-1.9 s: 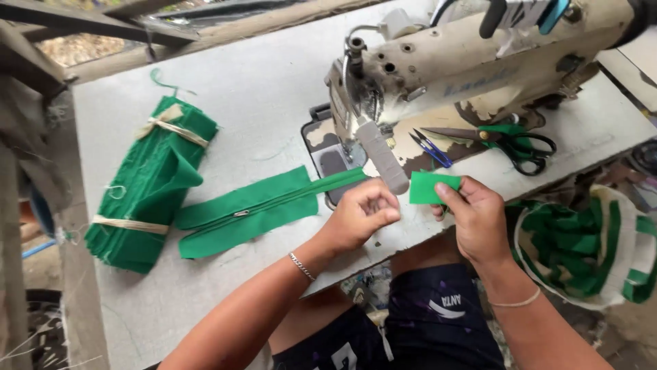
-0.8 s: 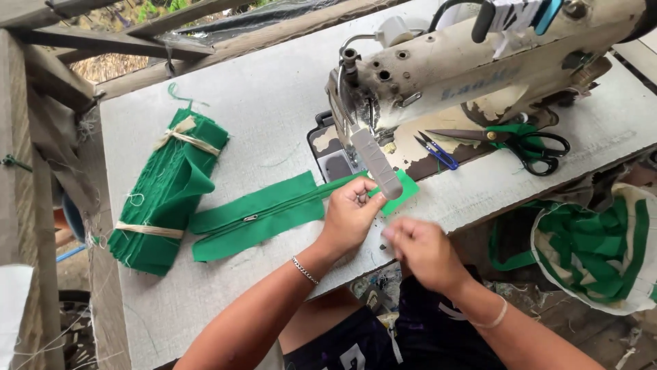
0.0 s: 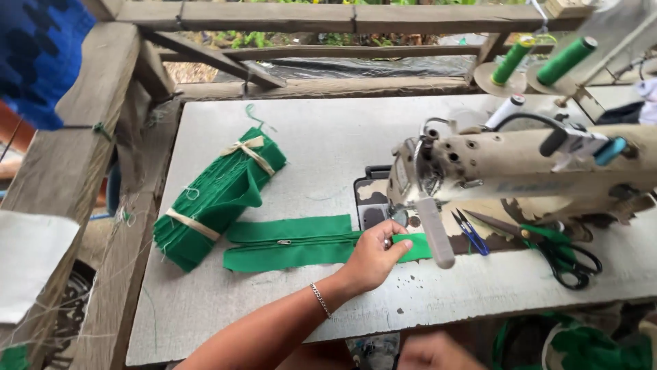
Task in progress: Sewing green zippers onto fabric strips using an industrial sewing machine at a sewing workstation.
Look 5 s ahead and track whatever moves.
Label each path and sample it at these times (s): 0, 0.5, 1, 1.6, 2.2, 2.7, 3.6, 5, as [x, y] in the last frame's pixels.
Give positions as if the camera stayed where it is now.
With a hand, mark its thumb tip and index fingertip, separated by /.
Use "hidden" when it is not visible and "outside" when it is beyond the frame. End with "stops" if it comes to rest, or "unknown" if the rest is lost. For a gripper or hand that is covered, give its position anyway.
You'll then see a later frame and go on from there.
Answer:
small green fabric tab: [413, 247] [411, 255] [401, 253] [409, 259] [388, 252] [347, 209] [333, 207] [328, 207]
green zipper with fabric strips: [306, 242] [304, 243] [305, 243] [303, 252] [294, 252] [255, 240] [246, 252] [238, 254]
left hand: [409, 241]/[405, 242] [407, 248]/[409, 249] [377, 234]/[376, 238] [388, 265]/[392, 256] [379, 256]/[382, 219] [340, 215]/[347, 195] [328, 211]/[331, 202] [325, 213]/[330, 199]
right hand: [396, 365]/outside [416, 254]/[414, 246] [408, 245]/[404, 243] [402, 253]/[407, 256] [382, 245]/[381, 244] [339, 220]/[340, 218] [334, 211]/[332, 199] [338, 208]/[336, 214]

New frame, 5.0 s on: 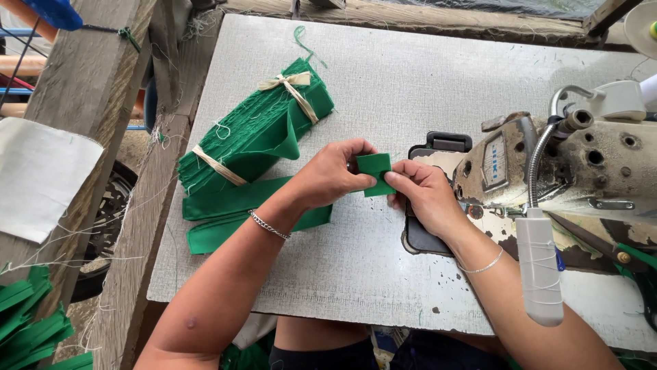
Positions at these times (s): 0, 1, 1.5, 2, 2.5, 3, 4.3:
left hand: [372, 183]/[380, 165] [371, 175]/[378, 161] [371, 179]/[381, 180] [376, 174]/[379, 175] [373, 184]/[375, 171] [374, 174]/[376, 173] [370, 174]/[368, 182]
right hand: [387, 177]/[383, 184] [385, 180]/[384, 175] [388, 173]/[390, 169] [389, 177]/[390, 171] [391, 174]/[390, 169] [395, 173]/[389, 171] [386, 177]/[382, 188]

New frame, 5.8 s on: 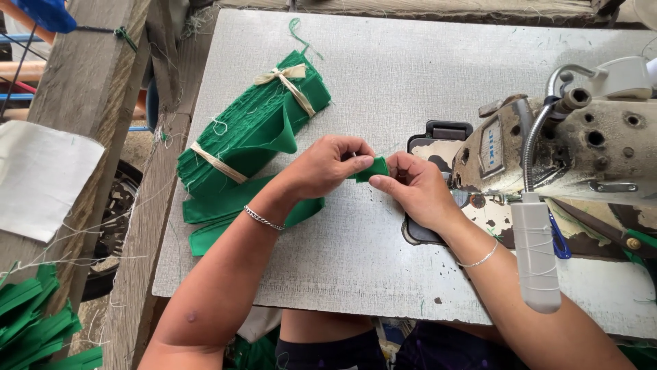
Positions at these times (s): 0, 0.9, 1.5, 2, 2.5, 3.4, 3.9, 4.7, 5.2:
small green fabric tab: [372, 170] [376, 168] [375, 165] [390, 187] [423, 235] [432, 254] [435, 260] [426, 233] [430, 216]
green zipper with fabric strips: [261, 200] [264, 203] [264, 202] [291, 191] [319, 220] [321, 248] [334, 250] [324, 231] [326, 218]
left hand: [369, 160]/[372, 170] [374, 172]/[377, 169] [371, 169]/[379, 162] [384, 198]/[390, 186] [413, 241]/[430, 222] [417, 254]/[425, 235] [431, 250]/[433, 253] [425, 224]/[423, 227] [421, 205]/[412, 209]
right hand: [375, 179]/[382, 179] [386, 162]/[386, 180] [380, 171]/[383, 184] [397, 182]/[399, 190] unknown

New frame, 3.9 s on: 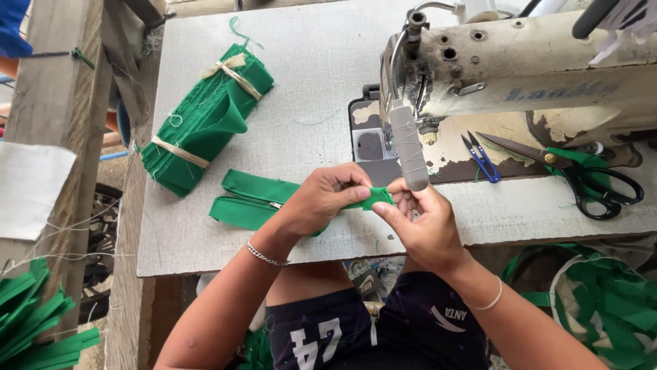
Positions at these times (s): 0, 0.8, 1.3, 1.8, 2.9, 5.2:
small green fabric tab: [377, 198] [373, 182] [381, 170] [379, 169] [385, 157] [383, 155]
green zipper with fabric strips: [287, 205] [282, 195] [289, 188] [289, 188] [294, 179] [299, 165]
left hand: [371, 190]/[374, 193] [370, 173]/[369, 176] [372, 162]/[365, 167] [373, 163]/[367, 166] [380, 158]/[376, 164] [379, 156]/[380, 161]
right hand: [377, 208]/[386, 194] [388, 179]/[389, 178] [395, 163]/[394, 163] [391, 192]/[384, 172] [405, 183]/[396, 163] unknown

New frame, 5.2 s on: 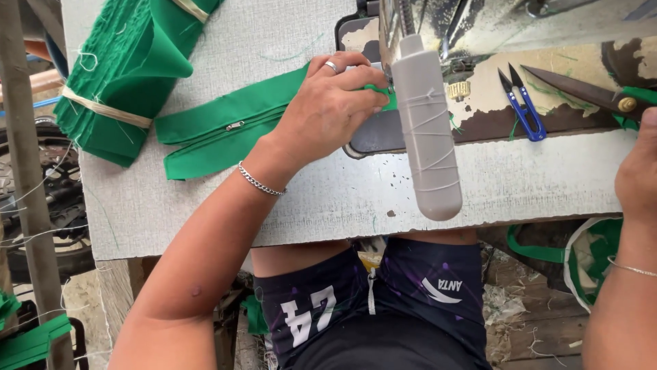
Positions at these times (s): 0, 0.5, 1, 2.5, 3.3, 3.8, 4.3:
green zipper with fabric strips: [269, 117] [267, 115] [267, 115] [255, 115] [260, 114] [258, 114] [244, 118]
left hand: [380, 100]/[381, 107] [380, 98]/[381, 105] [381, 98]/[381, 107] [348, 94]/[371, 100] [373, 93]/[365, 101] [374, 98]/[377, 97] [342, 100]/[376, 95]

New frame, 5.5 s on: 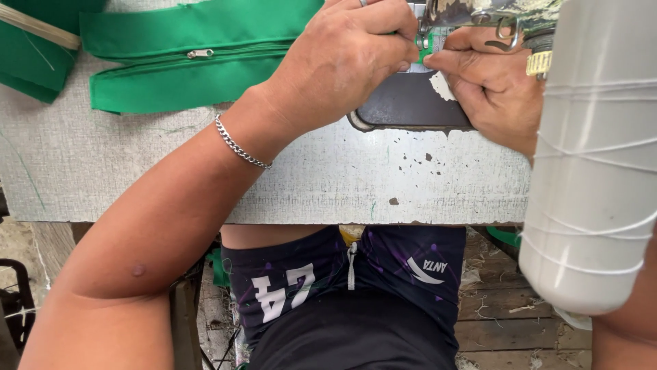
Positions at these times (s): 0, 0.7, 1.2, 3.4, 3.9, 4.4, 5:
small green fabric tab: [424, 49] [423, 54] [427, 47] [422, 50] [420, 76] [317, 195] [323, 181]
green zipper with fabric strips: [251, 48] [253, 60] [253, 41] [247, 43] [245, 49] [161, 132] [180, 122]
blue thread snips: [567, 90] [567, 90] [567, 90] [567, 90] [567, 90] [460, 126] [342, 167]
left hand: [413, 48]/[402, 64] [413, 44]/[397, 64] [416, 44]/[396, 61] [406, 50]/[407, 57] [402, 75]/[391, 85] [294, 200]/[301, 203] [311, 186]/[302, 192]
right hand: [450, 66]/[428, 56] [436, 60]/[429, 54] [453, 60]/[427, 55] unknown

